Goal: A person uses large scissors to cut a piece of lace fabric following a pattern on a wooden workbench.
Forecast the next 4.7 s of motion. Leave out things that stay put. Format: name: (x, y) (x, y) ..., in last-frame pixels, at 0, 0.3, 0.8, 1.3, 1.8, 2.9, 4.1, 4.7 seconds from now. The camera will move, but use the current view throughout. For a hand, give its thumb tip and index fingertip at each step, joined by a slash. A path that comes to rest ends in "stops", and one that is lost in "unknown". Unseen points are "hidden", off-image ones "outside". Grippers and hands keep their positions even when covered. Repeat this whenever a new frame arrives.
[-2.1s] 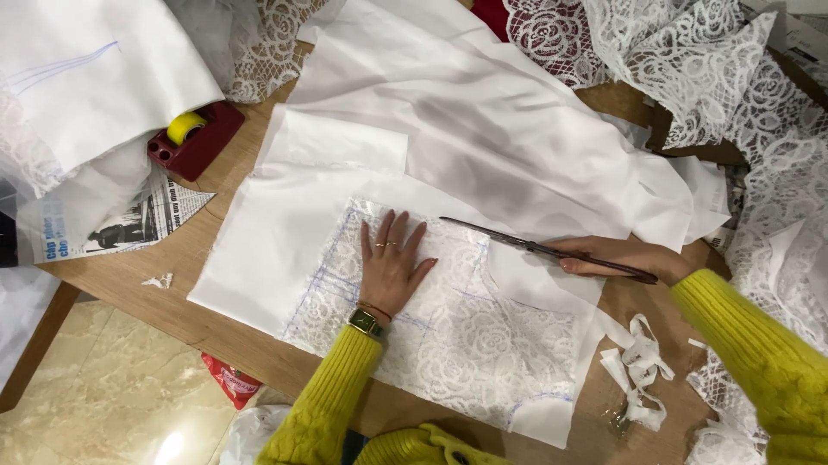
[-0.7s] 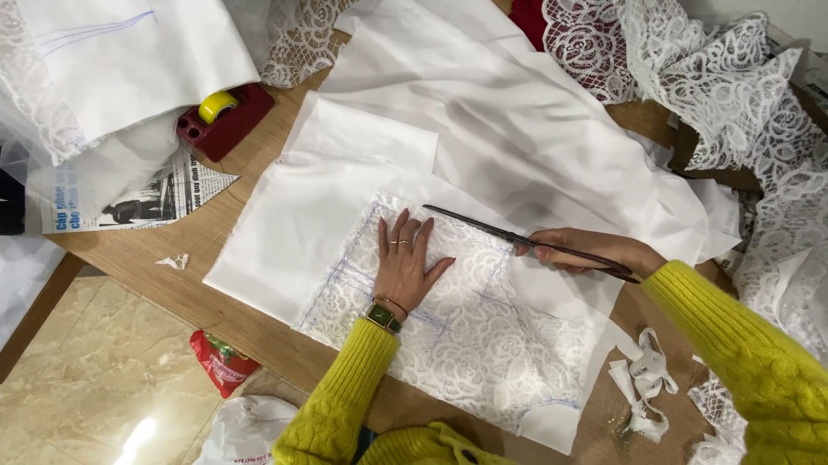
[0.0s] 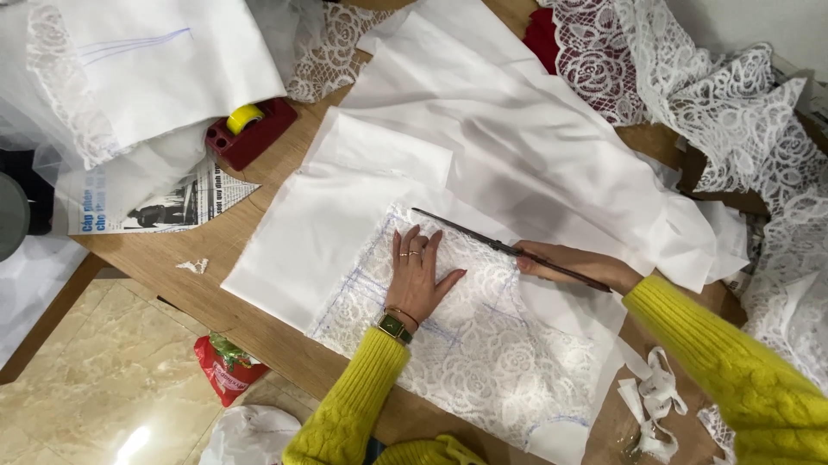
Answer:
large tailor's scissors: (512, 251) (512, 250) (493, 245) (492, 245) (557, 299) outside outside outside
left hand: (467, 272)/(440, 232) (468, 271)/(440, 231) (467, 271)/(440, 230) (467, 272)/(441, 231) (467, 273)/(444, 237) (552, 396)/(570, 379) (584, 303)/(588, 306) (584, 234)/(578, 206)
right hand: (505, 257)/(503, 243) (505, 251)/(502, 242) (481, 253)/(483, 252) (475, 250)/(478, 245) (552, 316)/(540, 303) outside outside outside

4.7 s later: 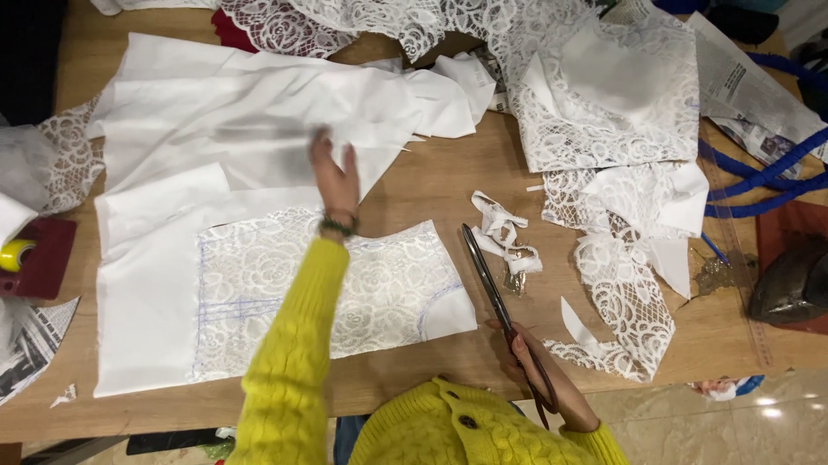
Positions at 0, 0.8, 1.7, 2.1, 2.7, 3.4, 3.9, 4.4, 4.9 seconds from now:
large tailor's scissors: (506, 323) (475, 348) (221, 461) outside outside outside outside outside outside
left hand: (346, 145)/(325, 127) (421, 254)/(416, 233) (153, 399)/(146, 388) (131, 403)/(118, 389) (135, 400)/(120, 385) (117, 416)/(153, 388) (127, 401)/(161, 369) (135, 398)/(173, 369) (139, 398)/(172, 369)
right hand: (511, 334)/(480, 325) (481, 358)/(459, 349) outside outside outside outside outside outside outside

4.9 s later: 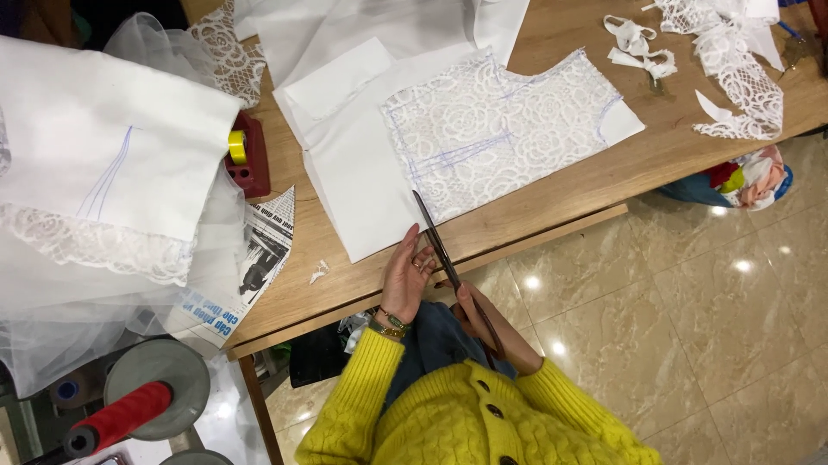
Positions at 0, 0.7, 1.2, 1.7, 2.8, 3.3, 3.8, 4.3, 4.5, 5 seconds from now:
large tailor's scissors: (454, 278) (443, 254) (432, 233) (425, 215) (410, 186) (408, 185) (521, 261) (671, 232) (681, 221) (679, 204)
left hand: (412, 244)/(415, 227) (408, 245)/(414, 226) (398, 244)/(409, 227) (393, 246)/(405, 229) (387, 249)/(403, 232) (384, 249)/(402, 232) (424, 254)/(431, 237) (594, 197)/(593, 175) (605, 167)/(609, 145) (601, 155)/(603, 147)
right hand: (460, 279)/(440, 303) (443, 250)/(433, 262) (436, 222)/(429, 243) (429, 200)/(414, 231) (403, 169)/(402, 203) (403, 162)/(397, 198) (538, 261)/(496, 268) (701, 231)/(641, 231) (721, 214)/(653, 222) (708, 203)/(652, 213)

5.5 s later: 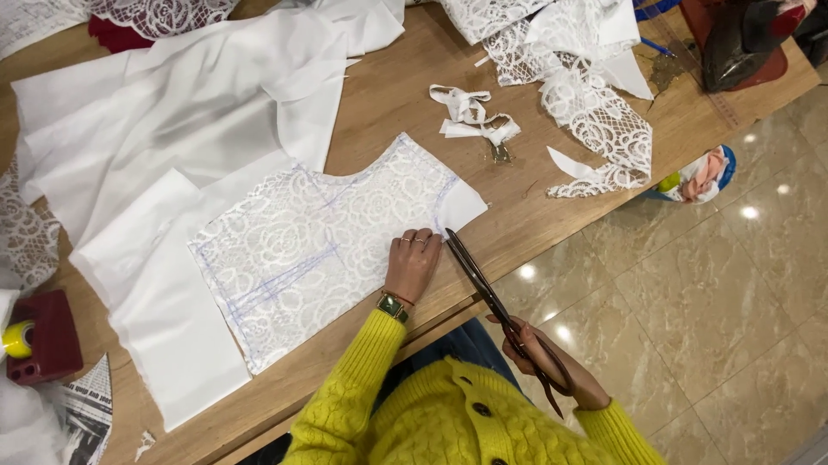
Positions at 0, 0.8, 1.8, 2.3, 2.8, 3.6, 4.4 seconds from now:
large tailor's scissors: (502, 316) (500, 318) (547, 260) (522, 200) (569, 128) (551, 97) (535, 100)
left hand: (437, 243)/(438, 238) (437, 245)/(437, 238) (453, 242)/(442, 220) (463, 224)/(446, 202) (501, 193)/(490, 187) (483, 192)/(477, 187) (488, 193)/(483, 189)
right hand: (520, 325)/(482, 323) (501, 327)/(477, 326) (571, 262)/(522, 263) (542, 192)/(502, 212) (588, 107)/(582, 147) (566, 67)/(550, 112) (545, 84)/(523, 120)

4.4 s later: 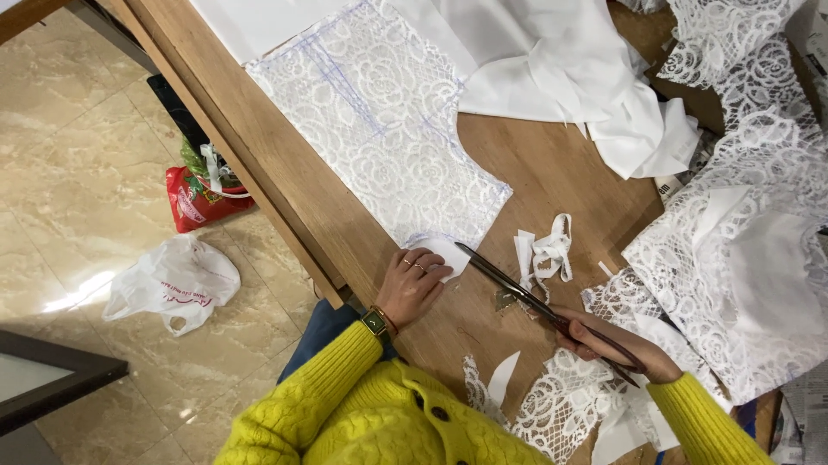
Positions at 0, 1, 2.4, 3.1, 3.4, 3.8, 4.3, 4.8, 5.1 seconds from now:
large tailor's scissors: (550, 315) (549, 301) (546, 279) (511, 356) (396, 330) (316, 307) (357, 337) (316, 300) (303, 283)
left hand: (444, 280)/(448, 273) (440, 280)/(446, 277) (440, 280)/(445, 273) (402, 279)/(406, 274) (328, 259)/(333, 249) (299, 237)/(308, 226) (387, 237)/(405, 241) (384, 230)/(403, 226) (384, 233)/(396, 233)
right hand: (566, 318)/(529, 309) (560, 308)/(542, 294) (553, 292)/(528, 282) (543, 381)/(501, 358) (424, 353)/(376, 323) (350, 328)/(293, 335) (354, 357)/(358, 316) (307, 320)/(317, 286) (290, 300)/(304, 264)

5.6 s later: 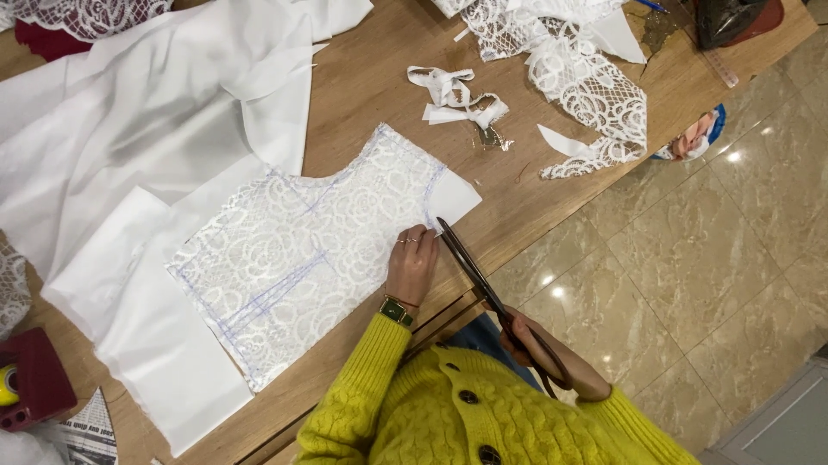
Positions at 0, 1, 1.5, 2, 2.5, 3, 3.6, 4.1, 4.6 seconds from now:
large tailor's scissors: (497, 306) (485, 310) (476, 307) (463, 312) (449, 309) (447, 305) (434, 301) (425, 296) (419, 293)
left hand: (430, 240)/(434, 240) (432, 238)/(434, 232) (430, 238)/(432, 235) (425, 235)/(430, 229) (424, 235)/(429, 231) (424, 235)/(426, 231) (418, 230)/(418, 228) stops
right hand: (510, 322)/(478, 311) (490, 320)/(464, 312) (469, 313)/(464, 304) (465, 323)/(440, 319) (449, 314)/(425, 314) (452, 301)/(424, 313) (436, 295)/(415, 317) (420, 290)/(407, 308) (422, 289)/(397, 305)

